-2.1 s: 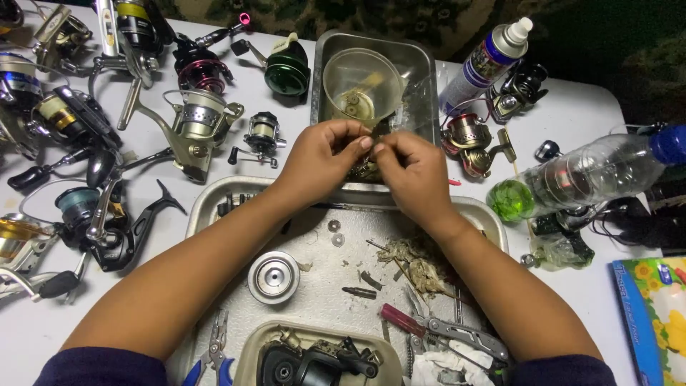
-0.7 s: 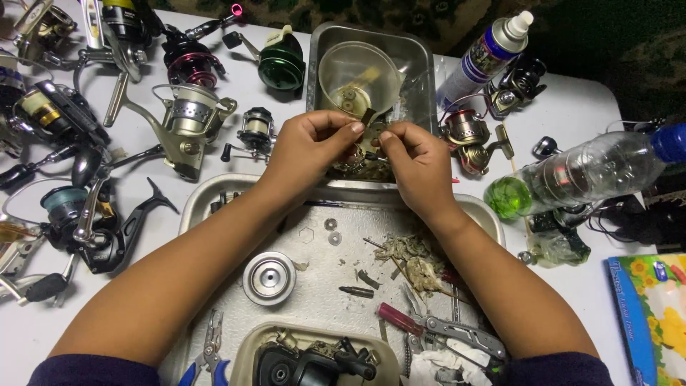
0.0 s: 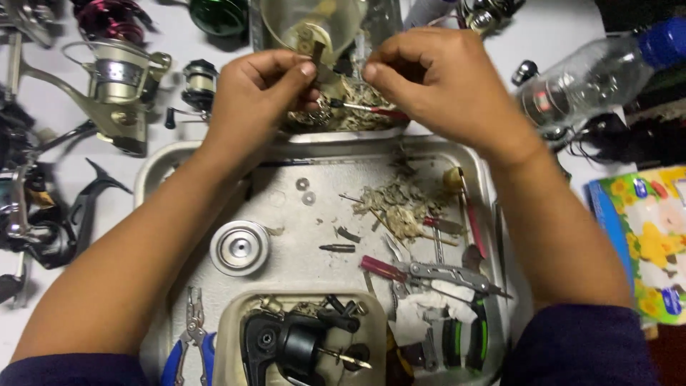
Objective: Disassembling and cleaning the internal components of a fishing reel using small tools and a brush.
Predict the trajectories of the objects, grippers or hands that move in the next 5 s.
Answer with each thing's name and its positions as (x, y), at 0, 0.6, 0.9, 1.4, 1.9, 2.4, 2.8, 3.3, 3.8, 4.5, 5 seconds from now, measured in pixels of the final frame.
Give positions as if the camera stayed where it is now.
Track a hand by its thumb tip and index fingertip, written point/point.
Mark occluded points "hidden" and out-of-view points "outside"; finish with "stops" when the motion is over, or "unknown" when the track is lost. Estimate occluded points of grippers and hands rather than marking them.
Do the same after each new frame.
small dark strip of sandpaper: (317, 54) (323, 63) (341, 74) (331, 63) (327, 60) (335, 66) (334, 70) (329, 66) (328, 65) (329, 61) (323, 54)
small metal washer: hidden hidden hidden hidden hidden hidden hidden hidden hidden (331, 82) (320, 73)
dirty crumpled tissue wad: (403, 202) (404, 196) (368, 150) (335, 112) (321, 106) (334, 105) (339, 113) (340, 117) (377, 188) (385, 213) (385, 213)
left hand: (314, 69)/(316, 73) (318, 75)/(321, 76) (337, 94)/(340, 97) (324, 81)/(332, 85) (317, 76)/(319, 74) (329, 87)/(327, 84) (321, 76)/(320, 77) (324, 85)/(321, 89) (325, 84)/(323, 84) (319, 77)/(315, 78) (311, 67)/(307, 68)
right hand: (367, 69)/(369, 75) (407, 191)/(404, 184) (386, 150)/(390, 151) (338, 85)/(339, 78) (328, 95)/(329, 72) (341, 84)/(340, 81) (351, 93)/(339, 76) (350, 94)/(339, 74) (387, 165)/(376, 155) (416, 117)/(405, 110) (338, 76)/(338, 70)

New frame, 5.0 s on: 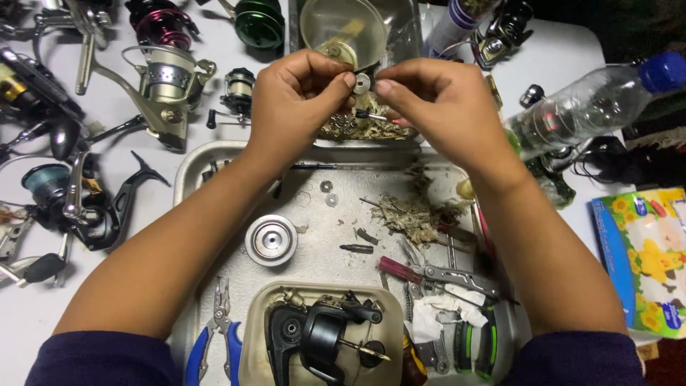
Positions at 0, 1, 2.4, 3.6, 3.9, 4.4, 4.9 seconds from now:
small dark strip of sandpaper: (366, 68) (336, 48) (351, 63) (364, 72) (361, 70) (358, 71) (356, 71)
small metal washer: (361, 84) (363, 70) (357, 81) hidden hidden hidden hidden
left hand: (354, 78)/(350, 79) (338, 62)/(334, 58) (348, 79)/(350, 91) (351, 85)/(357, 88) (352, 84)/(357, 90) (352, 83)/(357, 80) (352, 82)/(355, 84)
right hand: (377, 87)/(375, 83) (370, 70)/(373, 60) (360, 82)/(357, 96) (365, 88)/(371, 111) (360, 95)/(367, 116) (371, 82)/(366, 97) (365, 86)/(360, 101)

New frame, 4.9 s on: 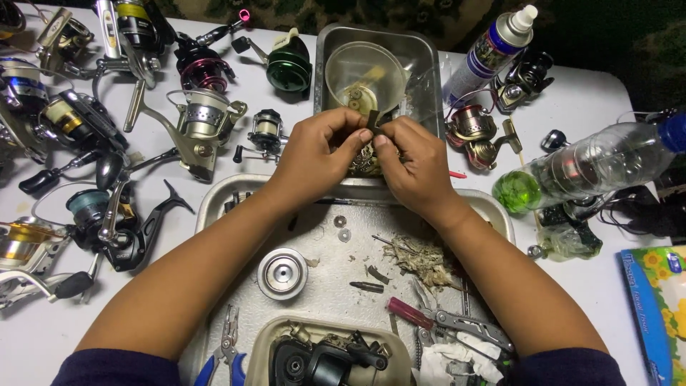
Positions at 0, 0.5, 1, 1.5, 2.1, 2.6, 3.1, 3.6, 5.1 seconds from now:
right hand: (381, 134)/(376, 147) (377, 140)/(376, 154) (380, 135)/(377, 153) (377, 138)/(377, 153) (380, 133)/(375, 150) (376, 134)/(370, 125) (384, 131)/(377, 141) (378, 125)/(374, 133) (384, 134)/(384, 156)

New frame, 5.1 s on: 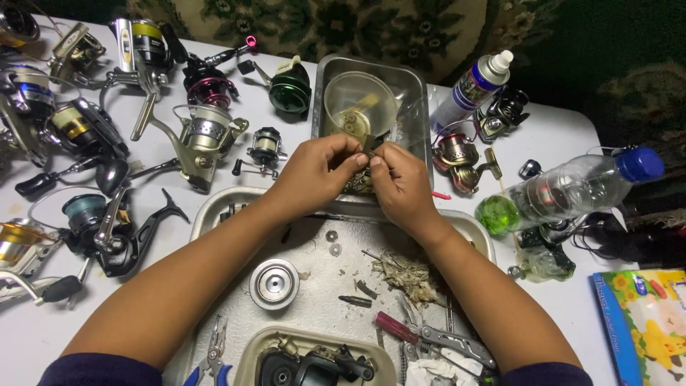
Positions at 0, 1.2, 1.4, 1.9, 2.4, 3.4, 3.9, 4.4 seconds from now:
small dark strip of sandpaper: (370, 145) (360, 131) (364, 135) (372, 147) (367, 141) (365, 142) (371, 146) (371, 146)
small metal washer: hidden (384, 144) (381, 145) hidden hidden (378, 149) (377, 152) (372, 155)
left hand: (361, 158)/(366, 163) (355, 144)/(359, 142) (360, 148)/(361, 145) (364, 158)/(370, 155) (357, 153)/(364, 156) (359, 151)/(366, 146) (364, 152)/(366, 151) (363, 154)/(367, 157)
right hand: (377, 155)/(375, 176) (395, 143)/(385, 161) (391, 144)/(383, 163) (381, 154)/(378, 174) (377, 154)/(370, 175) (385, 151)/(380, 173) (382, 153)/(378, 175) (376, 158)/(376, 179)

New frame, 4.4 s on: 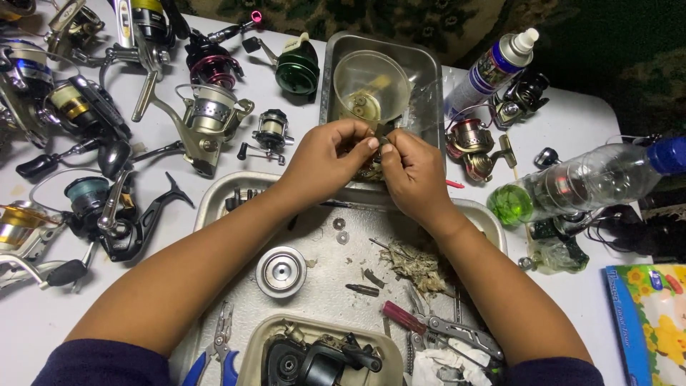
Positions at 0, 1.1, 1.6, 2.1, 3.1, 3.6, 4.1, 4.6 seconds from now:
left hand: (375, 139)/(379, 142) (374, 139)/(379, 144) (376, 137)/(381, 142) (375, 140)/(380, 143) (371, 135)/(376, 132) (375, 134)/(374, 128) (373, 143)/(380, 141) (374, 140)/(381, 139)
right hand: (389, 143)/(388, 166) (386, 146)/(384, 167) (387, 148)/(383, 167) (387, 146)/(383, 165) (392, 136)/(388, 143) (386, 136)/(381, 143) (392, 141)/(387, 160) (392, 140)/(385, 158)

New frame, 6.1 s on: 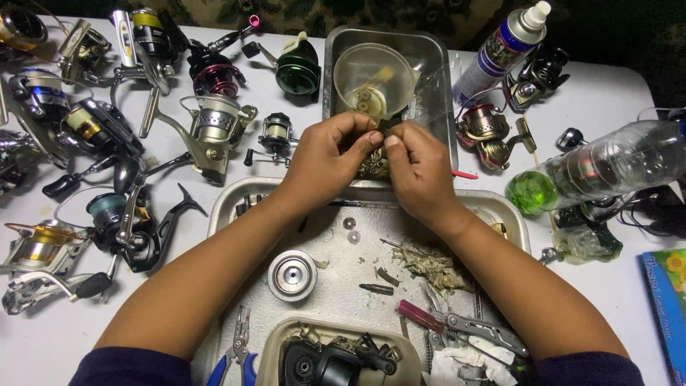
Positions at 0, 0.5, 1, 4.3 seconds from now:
small dark strip of sandpaper: (386, 125) (382, 126) (381, 124) (360, 106)
left hand: (380, 134)/(383, 133) (380, 130)/(384, 134) (378, 133)/(382, 138) (357, 110)/(355, 112)

